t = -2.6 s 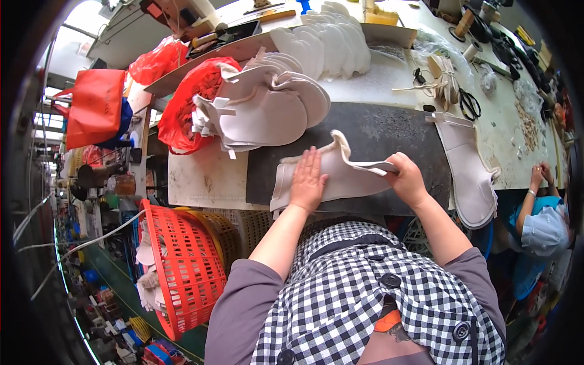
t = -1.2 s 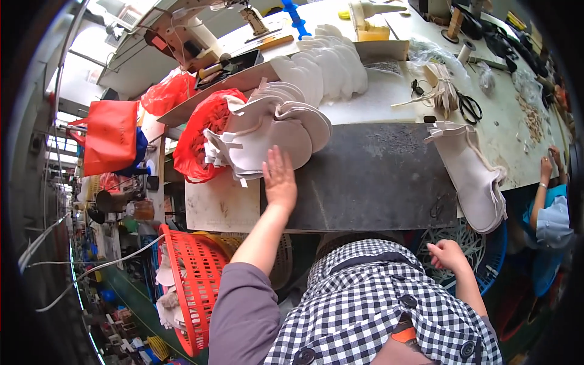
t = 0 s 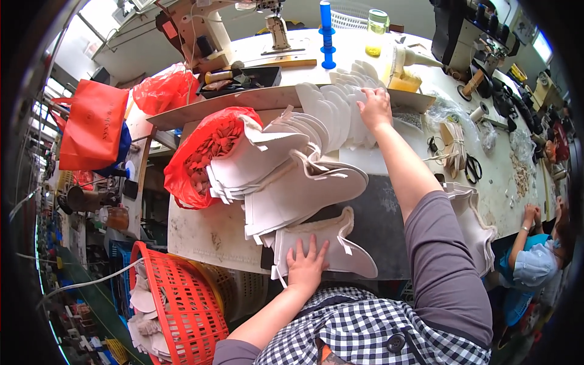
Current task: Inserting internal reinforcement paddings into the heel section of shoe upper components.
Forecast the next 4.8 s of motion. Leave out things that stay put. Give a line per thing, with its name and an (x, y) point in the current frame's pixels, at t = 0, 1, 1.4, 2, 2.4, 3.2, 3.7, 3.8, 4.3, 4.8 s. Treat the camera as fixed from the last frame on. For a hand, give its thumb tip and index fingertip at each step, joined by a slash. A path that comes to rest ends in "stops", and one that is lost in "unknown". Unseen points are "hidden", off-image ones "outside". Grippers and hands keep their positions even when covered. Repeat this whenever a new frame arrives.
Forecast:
pale pink fur-trimmed boot upper: (327, 246) (340, 244) (339, 234) (366, 232) (371, 237) (351, 226) (353, 220) (352, 219) stops
white heel padding: hidden (451, 175) (371, 281) (332, 271) (334, 273) (333, 253) (330, 249) (329, 248) (329, 244) (329, 243)
left hand: (325, 264)/(327, 242) (332, 250)/(333, 236) (325, 249)/(329, 229) (340, 251)/(338, 245) (332, 229)/(329, 224) (324, 263)/(322, 244) (327, 267)/(309, 246) (326, 264)/(308, 245) (315, 250)/(302, 238) (314, 249)/(304, 235)
right hand: (359, 103)/(366, 92) (466, 205)/(459, 199) (389, 285)/(376, 260) (354, 261)/(345, 258) (352, 267)/(345, 260) (352, 245)/(346, 239) (346, 237)/(339, 231) (344, 239)/(338, 231) stops

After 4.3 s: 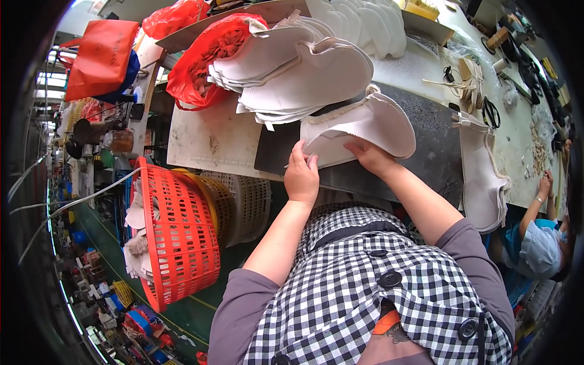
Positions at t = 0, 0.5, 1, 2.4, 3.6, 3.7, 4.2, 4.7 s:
pale pink fur-trimmed boot upper: (358, 125) (357, 124) (355, 124) (353, 130) (356, 135) (353, 137) (363, 136) (363, 140)
left hand: (315, 157)/(302, 141) (314, 156)/(305, 138) (311, 164)/(302, 137) (348, 182)/(347, 154) (321, 160)/(322, 145) (320, 162)/(321, 142) (326, 167)/(333, 144) (324, 204)/(327, 173)
right hand: (347, 146)/(346, 137) (344, 149)/(343, 139) (345, 147)/(344, 133) (362, 147)/(361, 139) (346, 175)/(328, 161) (340, 185)/(321, 173) (353, 162)/(339, 151) (353, 182)/(336, 171)

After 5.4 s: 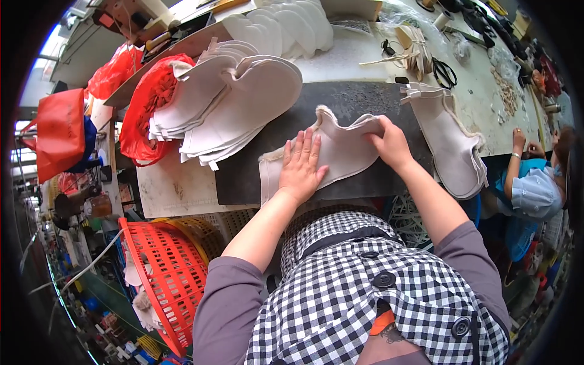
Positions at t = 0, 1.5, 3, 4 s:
pale pink fur-trimmed boot upper: (327, 153) (446, 134) stops
pale pink fur-trimmed boot upper: (242, 105) (242, 105) (238, 117) (340, 149)
white heel padding: hidden hidden (344, 78) (307, 209)
left hand: (325, 167)/(318, 137) (268, 150)/(266, 127) (240, 150)/(239, 131) (315, 164)/(314, 158)
right hand: (366, 135)/(370, 118) (372, 163)/(374, 135) (363, 69)/(369, 59) (324, 194)/(324, 188)

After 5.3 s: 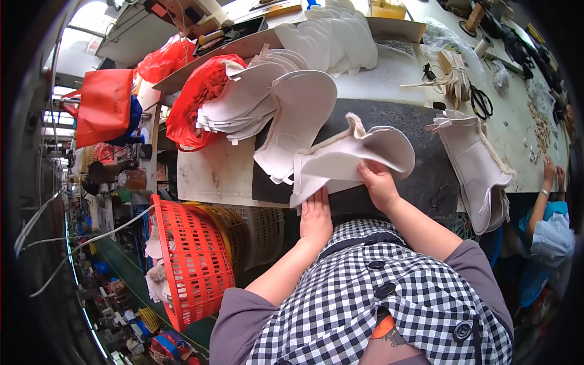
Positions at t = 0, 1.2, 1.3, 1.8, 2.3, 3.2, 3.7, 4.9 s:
white heel padding: (336, 184) (322, 184) (322, 184) (326, 177) (326, 176) (321, 181) (318, 181) hidden
left hand: (323, 210)/(320, 187) (305, 196)/(299, 175) (308, 196)/(299, 176) (310, 182)/(300, 167) (307, 177)/(300, 166) (305, 181)/(298, 172) (300, 196)/(290, 181) (348, 197)/(344, 171)
right hand: (359, 165)/(352, 155) (345, 166)/(345, 154) (344, 166)/(344, 153) (350, 165)/(352, 160) (348, 167)/(350, 150) (350, 169)/(349, 153) (342, 165)/(340, 153) (356, 170)/(354, 163)

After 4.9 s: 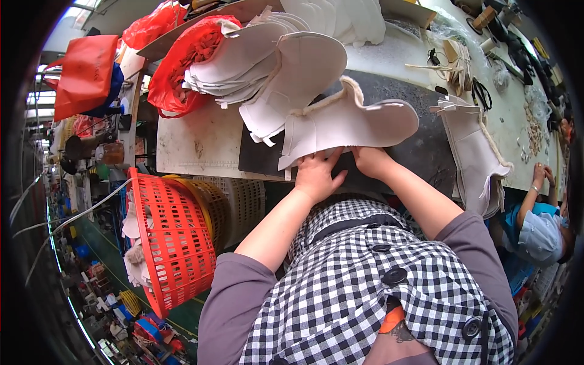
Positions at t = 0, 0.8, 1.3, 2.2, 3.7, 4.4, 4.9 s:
pale pink fur-trimmed boot upper: (345, 125) (359, 134) (365, 141) (364, 139) (356, 136) (428, 130) (478, 151)
left hand: (343, 172)/(340, 146) (331, 165)/(328, 130) (327, 191)/(340, 165) (350, 180)/(360, 149) (321, 136)/(315, 110) (372, 94)/(376, 62) (438, 169)/(466, 154)
right hand: (352, 145)/(349, 138) (354, 156)/(340, 142) (380, 184)/(369, 160) (393, 132)/(404, 116) (386, 185)/(378, 155) (439, 207)/(445, 188) (472, 204)/(501, 209)

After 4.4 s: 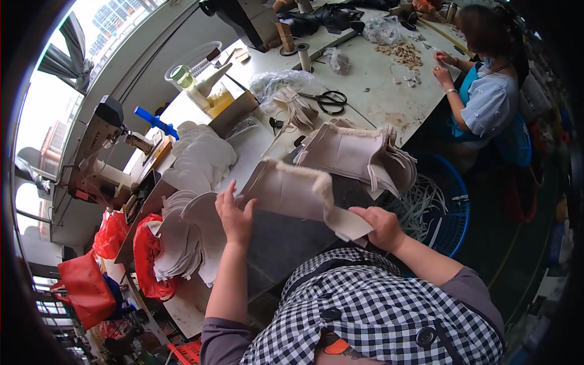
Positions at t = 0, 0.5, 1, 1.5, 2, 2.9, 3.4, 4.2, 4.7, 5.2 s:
pale pink fur-trimmed boot upper: (297, 194) (354, 153) (352, 141) stops
pale pink fur-trimmed boot upper: (208, 230) (208, 230) (208, 230) (211, 234) (276, 233) (279, 230) stops
bunch of white heel paddings: hidden hidden hidden hidden hidden hidden hidden hidden (203, 166) (249, 197)
left hand: (255, 202)/(237, 183) (353, 191)/(359, 158) (360, 161)/(360, 134) (250, 242)/(225, 232) (292, 252)/(284, 234) (257, 244)/(262, 238) (203, 162)/(196, 152) (206, 148)/(197, 133) (202, 179)/(197, 180) (229, 223)/(220, 200)
right hand: (367, 222)/(353, 209) (397, 186)/(417, 163) (394, 162)/(399, 142) (396, 185)/(405, 165) (294, 250)/(280, 247) (381, 265)/(379, 263) (390, 296)/(393, 294) (374, 299)/(378, 295) (327, 265)/(322, 262) (267, 200)/(268, 192)

